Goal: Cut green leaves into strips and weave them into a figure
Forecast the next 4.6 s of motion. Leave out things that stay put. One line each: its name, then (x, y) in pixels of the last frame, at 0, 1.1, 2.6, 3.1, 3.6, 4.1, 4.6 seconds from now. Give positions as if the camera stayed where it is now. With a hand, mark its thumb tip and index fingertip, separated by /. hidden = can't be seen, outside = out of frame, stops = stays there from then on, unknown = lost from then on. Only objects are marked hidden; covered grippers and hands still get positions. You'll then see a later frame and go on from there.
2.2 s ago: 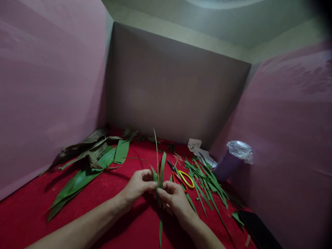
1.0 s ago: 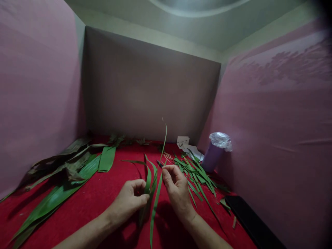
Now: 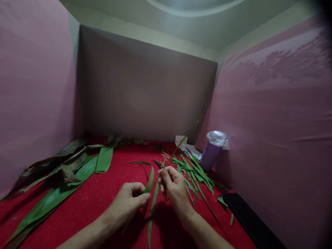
left hand: (153, 194)/(146, 202) (152, 194)/(143, 201) (149, 190)/(145, 198) (147, 184)/(141, 195) (146, 183)/(140, 194) (147, 183)/(144, 192) (151, 189)/(150, 194)
right hand: (162, 169)/(160, 176) (165, 166)/(159, 173) (160, 171)/(162, 168) (167, 167)/(167, 172) (168, 166)/(172, 174) stops

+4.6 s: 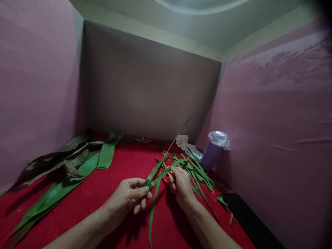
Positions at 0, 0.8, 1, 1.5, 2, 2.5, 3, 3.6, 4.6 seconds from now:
split green leaf strip with thin midrib: (150, 181) (149, 180) (151, 182) (154, 188) (150, 186) (150, 181) (149, 181) (147, 178) (147, 177)
left hand: (152, 187)/(152, 191) (151, 185)/(147, 189) (152, 188)/(149, 190) (155, 193)/(150, 198) (152, 189)/(148, 194) (151, 187)/(152, 190) (151, 185)/(152, 186) (149, 181)/(148, 186) (152, 181)/(153, 185)
right hand: (171, 165)/(174, 173) (169, 163)/(169, 175) (165, 165)/(164, 169) (166, 165)/(167, 168) (160, 179)/(157, 178) (153, 191)/(145, 185) (155, 182)/(154, 185) (149, 183)/(154, 185) (143, 187)/(147, 194)

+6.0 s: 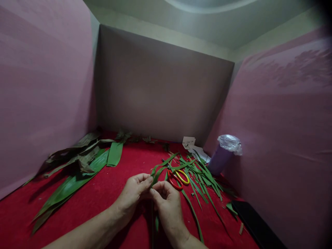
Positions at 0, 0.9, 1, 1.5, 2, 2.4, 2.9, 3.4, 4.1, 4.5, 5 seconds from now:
split green leaf strip with thin midrib: (155, 178) (153, 179) (153, 178) (155, 177) (154, 175) (153, 175) (155, 179) (157, 179) (160, 187) (159, 183) (159, 181)
left hand: (155, 178)/(155, 183) (157, 182)/(154, 181) (157, 182)/(155, 181) (158, 181)/(156, 181) (157, 178)/(155, 180) (156, 178)/(153, 179) (157, 180)/(155, 180) (159, 180)/(154, 181) (160, 189)/(162, 189) (160, 188)/(161, 186) (159, 185)/(160, 182)
right hand: (151, 188)/(153, 192) (151, 187)/(154, 189) (152, 186)/(154, 189) (153, 185)/(156, 190) (159, 183)/(156, 187) (156, 186)/(153, 190) (151, 191)/(150, 200) (164, 181)/(162, 179) (164, 180)/(160, 177) (165, 179)/(163, 180) (163, 181)/(163, 177)

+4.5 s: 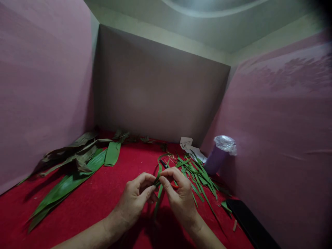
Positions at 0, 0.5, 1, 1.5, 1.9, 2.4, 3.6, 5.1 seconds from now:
split green leaf strip with thin midrib: (157, 182) (156, 180) (157, 180) (158, 181) (158, 181) (157, 182) (153, 178) (148, 174)
left hand: (158, 187)/(159, 185) (157, 184)/(157, 181) (158, 185)/(158, 179) (158, 184)/(158, 179) (158, 185)/(158, 181) (158, 186)/(155, 183) (155, 182)/(152, 180) (152, 178)/(148, 181)
right hand: (162, 178)/(161, 179) (161, 180)/(161, 176) (162, 178)/(161, 178) (166, 174)/(162, 177) (163, 175)/(162, 181) (163, 174)/(161, 183) (161, 177)/(159, 190) (148, 187)/(152, 200)

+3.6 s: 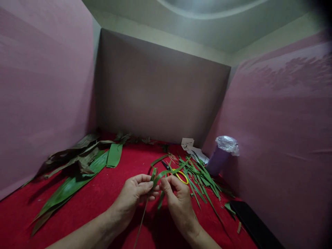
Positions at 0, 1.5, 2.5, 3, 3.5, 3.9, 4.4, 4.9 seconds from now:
right hand: (163, 179)/(162, 191) (151, 189)/(154, 202) (153, 183)/(153, 194) (153, 183)/(152, 193) (154, 185)/(152, 194) (151, 188)/(151, 194) (153, 185)/(152, 193) (157, 186)/(155, 195)

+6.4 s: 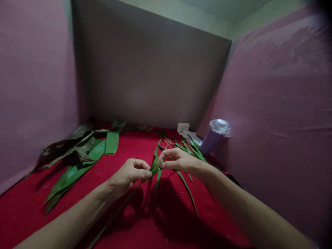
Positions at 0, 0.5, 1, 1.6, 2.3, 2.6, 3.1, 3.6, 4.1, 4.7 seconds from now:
split green leaf strip with thin midrib: (155, 168) (155, 170) (155, 170) (155, 171) (155, 170) (155, 171) (156, 171) (156, 169) (153, 161) (145, 153)
left hand: (152, 175)/(149, 176) (153, 177)/(150, 177) (152, 178)/(149, 178) (153, 178)/(150, 178) (152, 178)/(150, 178) (153, 178)/(151, 178) (152, 178)/(150, 179) (152, 177)/(149, 177) (152, 169)/(149, 170) (145, 159)/(144, 161)
right hand: (160, 165)/(160, 166) (160, 169)/(160, 167) (161, 168)/(161, 166) (159, 171)/(160, 168) (161, 169)/(161, 168) (159, 171)/(160, 168) (161, 168)/(164, 168) (174, 151)/(178, 156) (160, 165)/(163, 174) (145, 155)/(149, 164)

